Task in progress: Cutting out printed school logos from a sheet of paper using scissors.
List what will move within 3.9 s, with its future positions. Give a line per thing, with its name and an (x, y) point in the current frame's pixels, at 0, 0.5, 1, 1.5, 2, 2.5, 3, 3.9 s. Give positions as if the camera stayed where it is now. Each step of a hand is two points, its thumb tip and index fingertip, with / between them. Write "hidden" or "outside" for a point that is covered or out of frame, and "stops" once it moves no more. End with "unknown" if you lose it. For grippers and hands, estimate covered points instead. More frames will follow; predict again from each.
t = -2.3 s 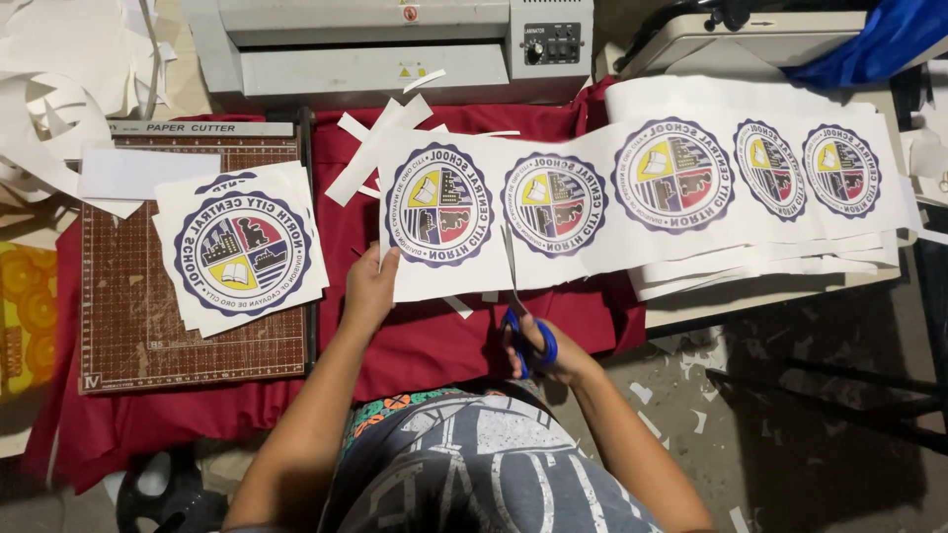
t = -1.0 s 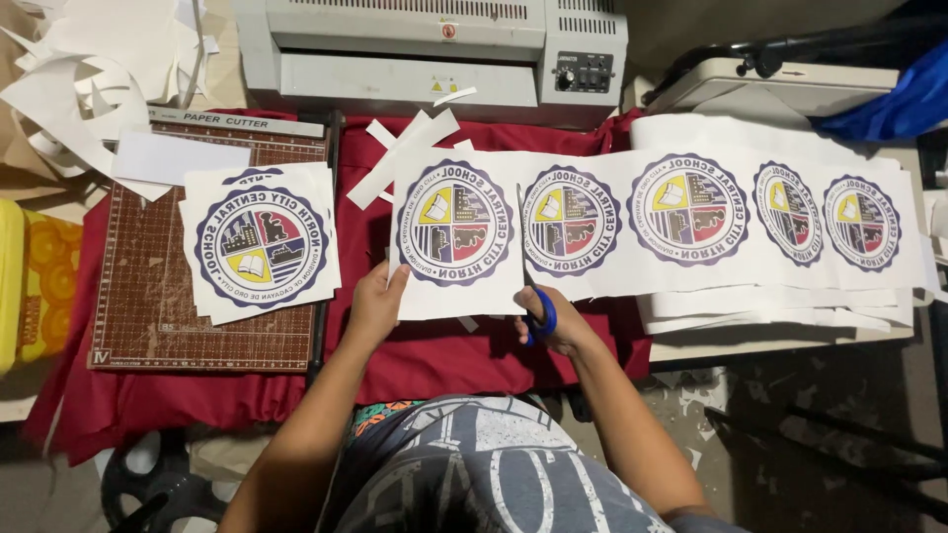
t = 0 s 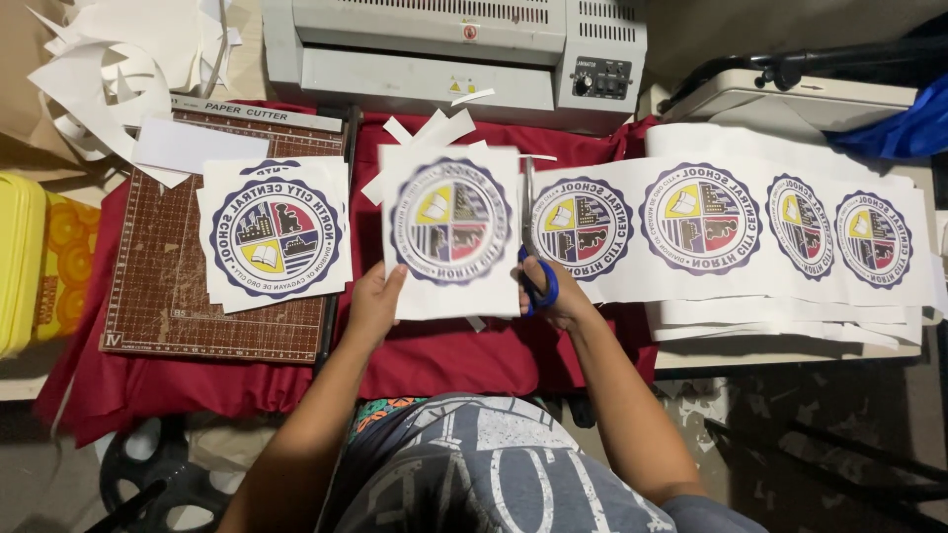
blue-handled scissors: (530, 252) (579, 233) (574, 244) (516, 294) (512, 294) (519, 289) (532, 294) (542, 263)
square school logo cutout: (450, 227) (466, 229) (435, 202) (429, 182) (432, 186) (447, 205) (457, 221) (457, 262)
left hand: (403, 269)/(414, 268) (409, 259)/(426, 243) (388, 228)/(392, 231) (370, 214)/(371, 218) (375, 217)/(376, 230) (388, 226)/(394, 229) (399, 236)/(403, 243) (399, 250)/(405, 247)
right hand: (529, 259)/(514, 278) (548, 256)/(549, 239) (556, 272)/(548, 265) (528, 331)/(501, 326) (514, 326)/(503, 332) (516, 316)/(508, 324) (525, 300)/(510, 314) (528, 279)/(522, 292)

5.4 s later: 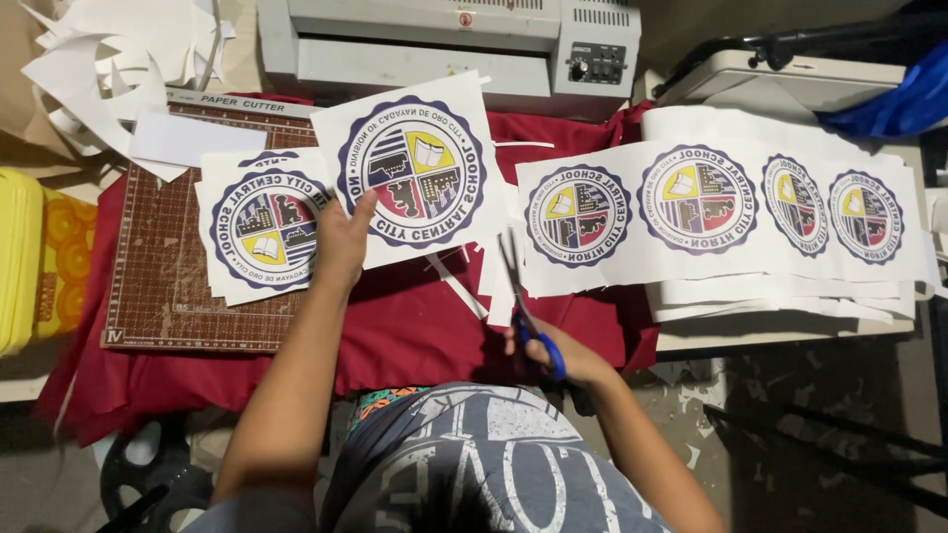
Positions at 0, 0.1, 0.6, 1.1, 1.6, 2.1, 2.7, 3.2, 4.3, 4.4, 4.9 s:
blue-handled scissors: (520, 306) (514, 302) (511, 293) (516, 282) (516, 288) (532, 290) (538, 283) (531, 268) (526, 173) (513, 175) (467, 196)
square school logo cutout: (410, 173) (419, 174) (426, 179) (435, 196) (435, 200) (450, 220) (460, 239) (455, 243) (410, 214) (394, 212) (308, 228)
left hand: (373, 193)/(379, 188) (377, 194)/(384, 190) (384, 197)/(391, 192) (392, 210)/(400, 212) (393, 214)/(402, 217) (407, 230)/(411, 236) (415, 241)/(424, 239) (412, 248)/(420, 249) (323, 239)/(350, 237) (307, 242)/(333, 243) (223, 224)/(238, 224)
right hand: (532, 346)/(507, 331) (526, 337)/(499, 327) (508, 320)/(506, 327) (523, 309)/(504, 318) (508, 308)/(505, 316) (510, 301)/(508, 307) (514, 294)/(506, 290) (512, 281)/(500, 283) (488, 191)/(506, 182) (477, 190)/(495, 184) (434, 220)/(447, 213)

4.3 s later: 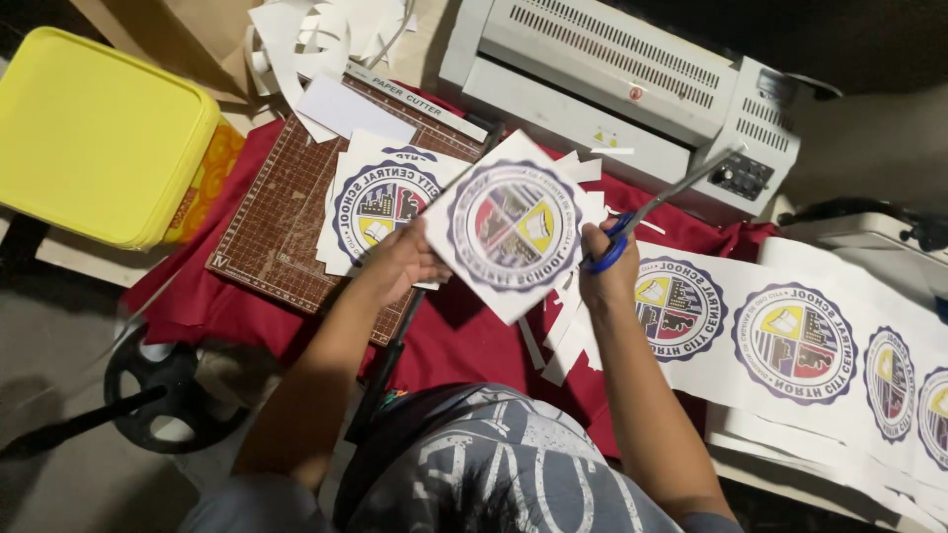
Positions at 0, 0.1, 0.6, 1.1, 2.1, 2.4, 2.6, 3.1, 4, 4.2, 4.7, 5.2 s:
blue-handled scissors: (630, 225) (616, 222) (569, 227) (487, 211) (687, 373) (722, 373) (764, 375) (696, 369) (598, 361) (590, 364) (595, 348) (600, 338)
paper strip of printed logos: (800, 343) (800, 343) (800, 343) (800, 343) (800, 343) (800, 343) (808, 316) (768, 303) (737, 289) (739, 287) (748, 287) (749, 290)
square school logo cutout: (514, 227) (502, 220) (425, 208) (397, 211) (384, 211) stops
left hand: (426, 223)/(446, 230) (414, 221)/(434, 230) (352, 182)/(363, 186) (340, 170)/(339, 156) (591, 300)/(590, 292) (602, 325)/(600, 311) (598, 286)/(589, 286) (577, 293)/(585, 299) (516, 256)/(515, 255) stops
right hand: (587, 229)/(607, 227) (576, 225)/(595, 225) (532, 239)/(544, 237) (458, 232)/(475, 230) (655, 385)/(681, 377) (689, 359)/(702, 355) (715, 356)/(721, 351) (655, 367)/(661, 359) (609, 380)/(576, 390) (591, 378)/(573, 400) (595, 358)/(575, 378) (599, 337)/(581, 357)

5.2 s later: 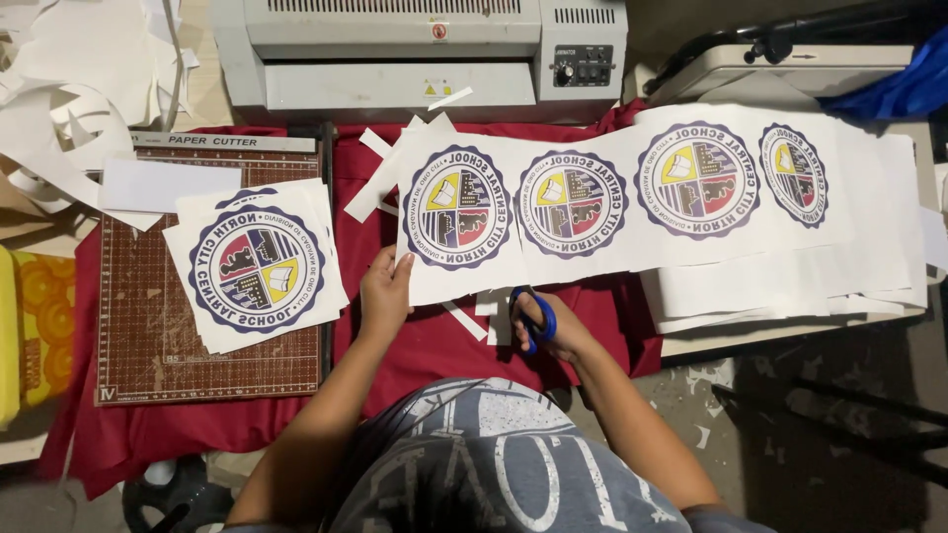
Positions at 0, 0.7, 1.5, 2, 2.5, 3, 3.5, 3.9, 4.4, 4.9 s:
blue-handled scissors: (524, 293) (534, 274) (528, 246) (530, 239) (560, 221) (538, 259) (509, 290) (506, 294) (512, 285) (521, 290)
paper strip of printed logos: (630, 194) (645, 191) (678, 186) stops
square school logo cutout: hidden (455, 215) (456, 225) (402, 183) (449, 219) (406, 189) (406, 173) (401, 175) (422, 192) (439, 211)
left hand: (411, 255)/(414, 250) (408, 262)/(410, 257) (405, 273)/(409, 266) (379, 253)/(378, 247) (384, 248)/(388, 231) (358, 227)/(365, 227) (346, 212)/(354, 205) (344, 216)/(354, 216) (361, 225)/(369, 231) (376, 236)/(382, 246)
right hand: (520, 294)/(517, 318) (533, 273)/(521, 293) (528, 223)/(504, 248) (536, 256)/(511, 261) (529, 251)/(533, 241) (534, 290)/(521, 289) (517, 324)/(500, 318) (497, 318)/(502, 324) (501, 306)/(503, 316) (508, 297)/(506, 308)

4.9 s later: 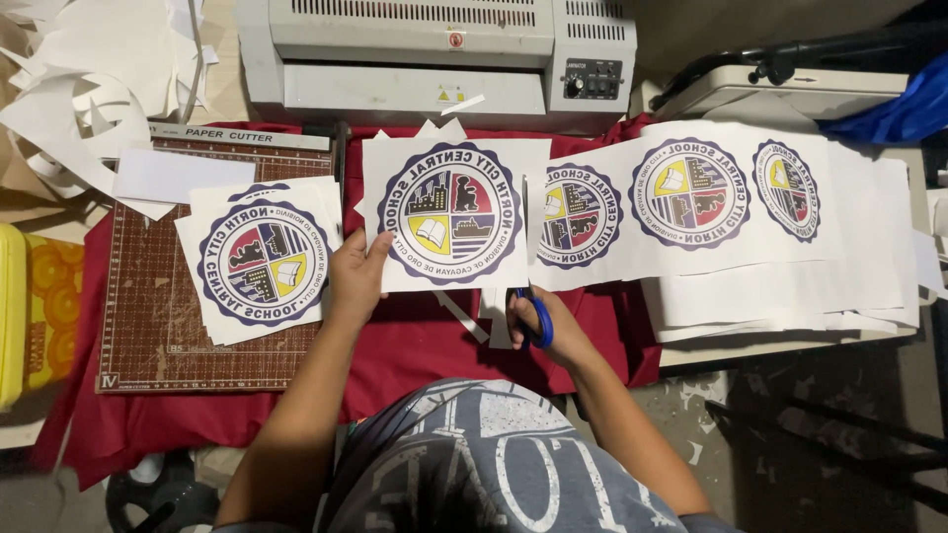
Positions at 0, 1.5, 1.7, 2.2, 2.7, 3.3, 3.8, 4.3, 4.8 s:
blue-handled scissors: (529, 293) (547, 250) (561, 247) (553, 230) (546, 240) (539, 258) (511, 289) (503, 278) (507, 279)
square school logo cutout: (450, 213) (481, 217) (484, 230) (469, 261) (464, 207) (427, 189) (405, 165) (424, 199) (436, 198)
left hand: (388, 235)/(393, 245) (452, 279)/(456, 261) (387, 244)/(410, 235) (423, 258)/(428, 269) (424, 273)/(420, 245) (383, 225)/(393, 224) (365, 215)/(373, 215) (447, 255)/(446, 232) (455, 260)/(454, 238)
right hand: (517, 300)/(513, 311) (508, 270)/(502, 252) (526, 271)/(517, 257) (530, 266)/(525, 251) (513, 261)/(512, 246) (537, 281)/(518, 282) (521, 329)/(492, 318) (500, 302)/(479, 289) (503, 302)/(476, 289)

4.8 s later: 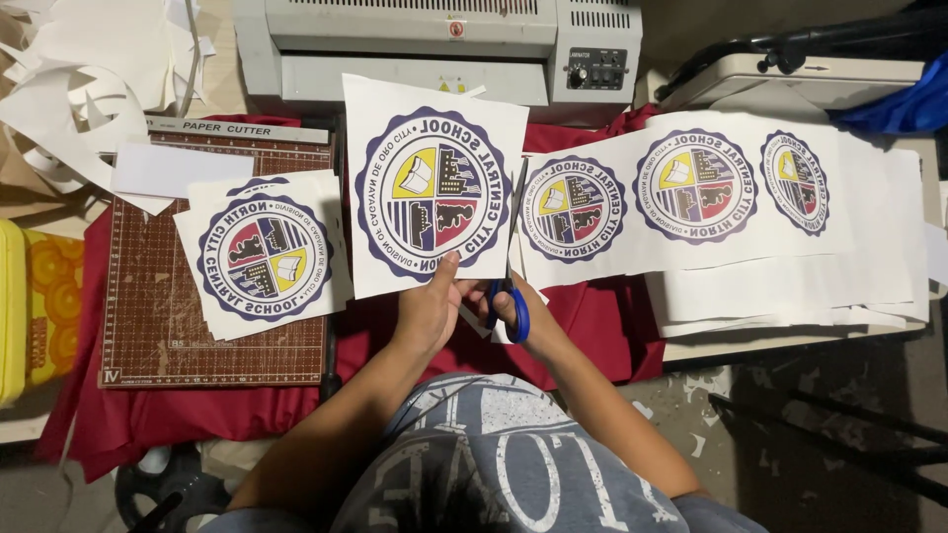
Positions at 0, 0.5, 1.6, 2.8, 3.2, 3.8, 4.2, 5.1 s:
blue-handled scissors: (507, 274) (506, 280) (513, 266) (498, 289) (506, 281) (521, 287) (526, 279) (558, 243)
square school logo cutout: (434, 192) (434, 195) (435, 206) (412, 187) (427, 200) (441, 219) (450, 238) (457, 212)
left hand: (454, 255)/(453, 233) (451, 257)/(448, 231) (423, 265)/(424, 257) (360, 213)/(362, 205) (373, 222)/(377, 214) (386, 231)/(388, 236) (393, 240)/(401, 236) (449, 296)/(456, 285)
right hand: (502, 297)/(475, 284) (488, 293)/(488, 298) (508, 285)/(496, 295) (503, 317)/(491, 324) (495, 303)/(499, 312) (498, 297)/(496, 302) (503, 290)/(496, 287) (522, 263)/(516, 263)

